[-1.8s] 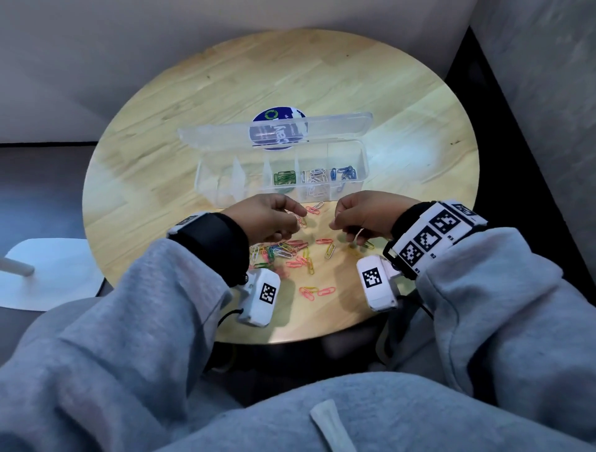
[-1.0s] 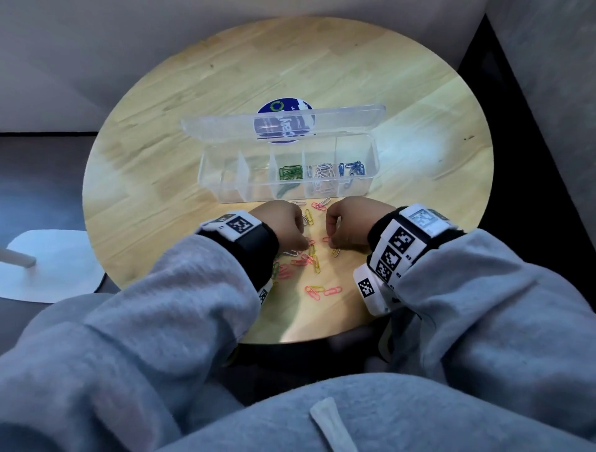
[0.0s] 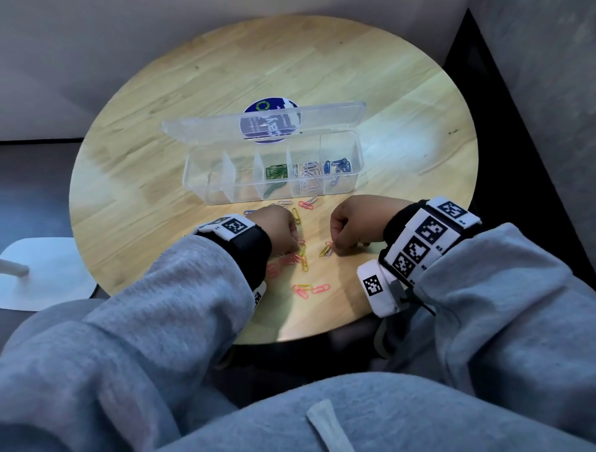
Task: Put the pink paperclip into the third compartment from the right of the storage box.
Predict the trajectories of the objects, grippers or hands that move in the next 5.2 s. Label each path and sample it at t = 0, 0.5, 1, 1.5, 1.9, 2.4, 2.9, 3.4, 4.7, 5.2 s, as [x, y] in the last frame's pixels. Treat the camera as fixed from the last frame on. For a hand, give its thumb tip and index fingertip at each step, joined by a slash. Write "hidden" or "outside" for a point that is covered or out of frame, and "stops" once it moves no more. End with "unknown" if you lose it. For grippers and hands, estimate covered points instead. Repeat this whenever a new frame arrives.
bunch of pink paperclips: hidden hidden [242, 233] hidden hidden hidden [233, 247] hidden hidden [233, 257]
bunch of pink paperclips: hidden hidden hidden hidden hidden hidden [332, 231] hidden [325, 250] [310, 258]
pink paperclip: [321, 288] [321, 288] [321, 288] [321, 288] [319, 288] [316, 230] hidden hidden hidden hidden
left hand: [298, 244]/[296, 241] [294, 234]/[289, 235] [249, 225]/[266, 222] [285, 256]/[290, 253] [289, 263]/[285, 262] [275, 244]/[271, 245] [246, 237]/[241, 235] [279, 268]/[274, 258] [275, 275]/[266, 275] [260, 247]/[255, 235]
right hand: [337, 251]/[338, 246] [335, 250]/[334, 261] [310, 273]/[319, 263] [320, 286]/[320, 279] [323, 285]/[322, 284] [321, 235]/[323, 231] [322, 216]/[316, 221] [302, 253]/[304, 244] [315, 242]/[303, 251] [295, 292]/[297, 279]

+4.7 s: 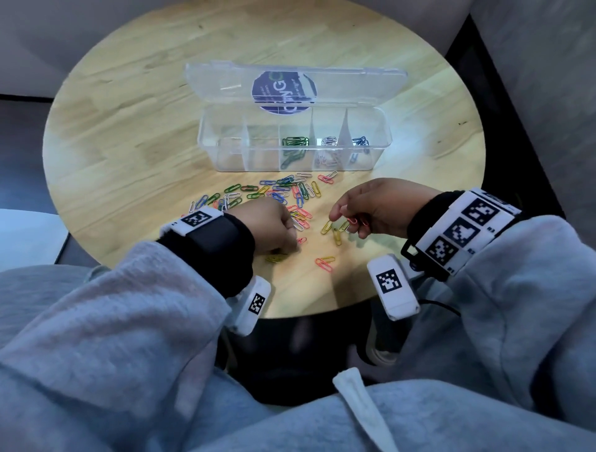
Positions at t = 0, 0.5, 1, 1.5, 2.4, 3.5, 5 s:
bunch of pink paperclips: hidden [260, 222] [266, 206] hidden hidden hidden [252, 122]
bunch of pink paperclips: [357, 221] [341, 227] hidden hidden hidden hidden [277, 122]
pink paperclip: [324, 266] [324, 266] [319, 259] [323, 243] hidden hidden hidden
left hand: [299, 246]/[291, 246] [288, 214]/[288, 199] [278, 195]/[294, 194] [279, 207]/[281, 212] [280, 228]/[277, 220] [278, 228]/[280, 223] [248, 102]/[256, 103]
right hand: [344, 213]/[336, 220] [322, 263]/[326, 249] [319, 258]/[323, 255] [328, 242]/[324, 243] [314, 217]/[316, 210] [316, 215]/[322, 212] [284, 116]/[269, 99]

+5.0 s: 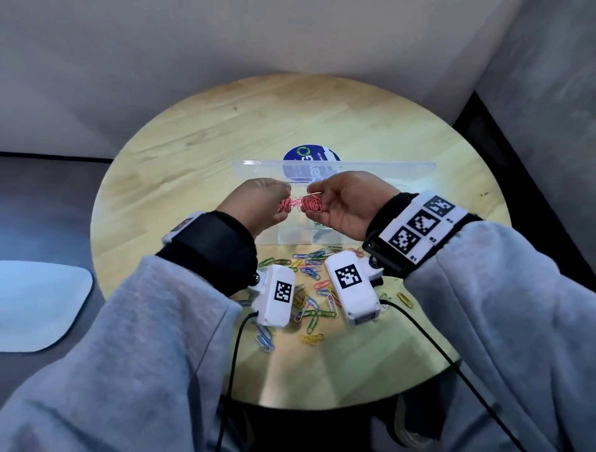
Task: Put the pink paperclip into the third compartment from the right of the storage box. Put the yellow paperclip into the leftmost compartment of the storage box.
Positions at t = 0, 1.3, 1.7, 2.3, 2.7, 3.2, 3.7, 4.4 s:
bunch of pink paperclips: [289, 203] [295, 222] stops
bunch of pink paperclips: [312, 203] [297, 224] stops
left hand: [287, 188]/[294, 189] [374, 319]/[355, 298] [369, 313]/[355, 302] [369, 312]/[361, 307] [376, 295]/[375, 283] [369, 259]/[379, 267] [390, 323]/[372, 310] [375, 291]/[378, 288]
right hand: [322, 203]/[308, 188] [421, 296]/[438, 292] [420, 290]/[422, 291] [425, 298]/[416, 294] [424, 284]/[411, 283] [423, 263]/[426, 279] [416, 277]/[422, 282] [420, 289]/[416, 295]

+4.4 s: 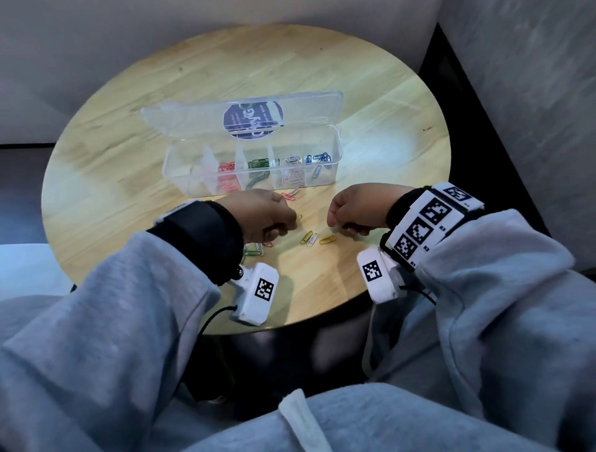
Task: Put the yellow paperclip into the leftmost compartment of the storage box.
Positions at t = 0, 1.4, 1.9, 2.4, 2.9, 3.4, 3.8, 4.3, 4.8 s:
yellow paperclip: [328, 240] [332, 216] hidden hidden hidden hidden hidden hidden hidden
left hand: [291, 226]/[284, 220] [301, 243]/[294, 241] [275, 226]/[268, 221] [195, 198]/[199, 197] [213, 196]/[202, 205] [226, 242]/[221, 237] [230, 250]/[228, 240] [227, 248]/[224, 247] [220, 219]/[210, 213]
right hand: [339, 222]/[332, 227] [336, 217]/[326, 213] [322, 202]/[313, 209] [268, 212]/[281, 208] [257, 229]/[262, 223] [245, 266]/[245, 260] [235, 274]/[237, 265] [233, 275]/[234, 271] [252, 239]/[250, 237]

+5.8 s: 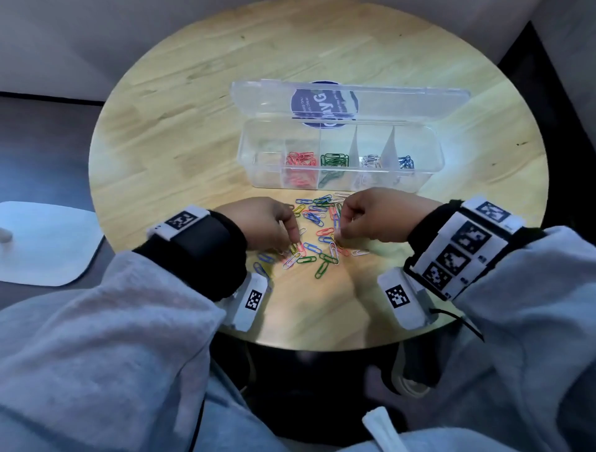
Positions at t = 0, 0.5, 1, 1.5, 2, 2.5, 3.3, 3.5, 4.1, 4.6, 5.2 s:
bunch of yellow paperclips: hidden hidden hidden hidden [275, 188] hidden hidden hidden hidden [268, 196] [223, 195]
bunch of yellow paperclips: [365, 205] [370, 210] [375, 215] [379, 219] hidden hidden hidden hidden [367, 221] [370, 220] hidden
left hand: [291, 247]/[296, 242] [289, 253]/[295, 242] [286, 256]/[288, 251] [299, 226]/[292, 218] [275, 184]/[297, 180] [301, 194]/[290, 195] [298, 231]/[293, 224] [292, 236]/[291, 230] [297, 232]/[292, 230] [279, 187]/[275, 181] [242, 181]/[243, 185]
right hand: [333, 235]/[346, 231] [346, 242]/[343, 245] [360, 208]/[363, 208] [362, 208]/[361, 203] [361, 217]/[354, 209] [355, 219]/[354, 211] [361, 225]/[362, 224] [357, 225]/[358, 223] [362, 219]/[352, 225] [349, 211]/[353, 213] [331, 215]/[314, 197]

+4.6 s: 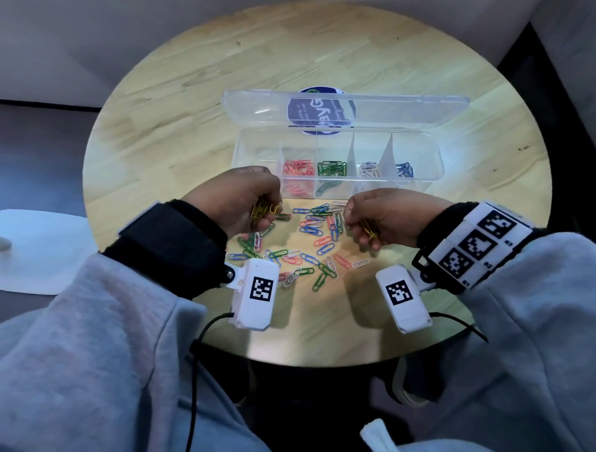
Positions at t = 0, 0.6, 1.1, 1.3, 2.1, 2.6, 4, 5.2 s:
bunch of yellow paperclips: [264, 209] [220, 207] hidden hidden hidden hidden [222, 184] [256, 164]
bunch of yellow paperclips: [369, 230] hidden hidden hidden hidden hidden [312, 200] [261, 165]
left hand: [275, 199]/[270, 194] [237, 193]/[237, 198] [271, 223]/[267, 225] [270, 224]/[269, 226] [235, 258]/[232, 256] [268, 286]/[260, 276] [230, 175]/[227, 178] [222, 103]/[259, 119]
right hand: [347, 221]/[351, 224] [329, 226]/[311, 206] [337, 230]/[333, 223] [334, 232]/[336, 226] [304, 266]/[300, 261] [278, 266]/[268, 256] [313, 215]/[319, 207] [280, 151]/[258, 139]

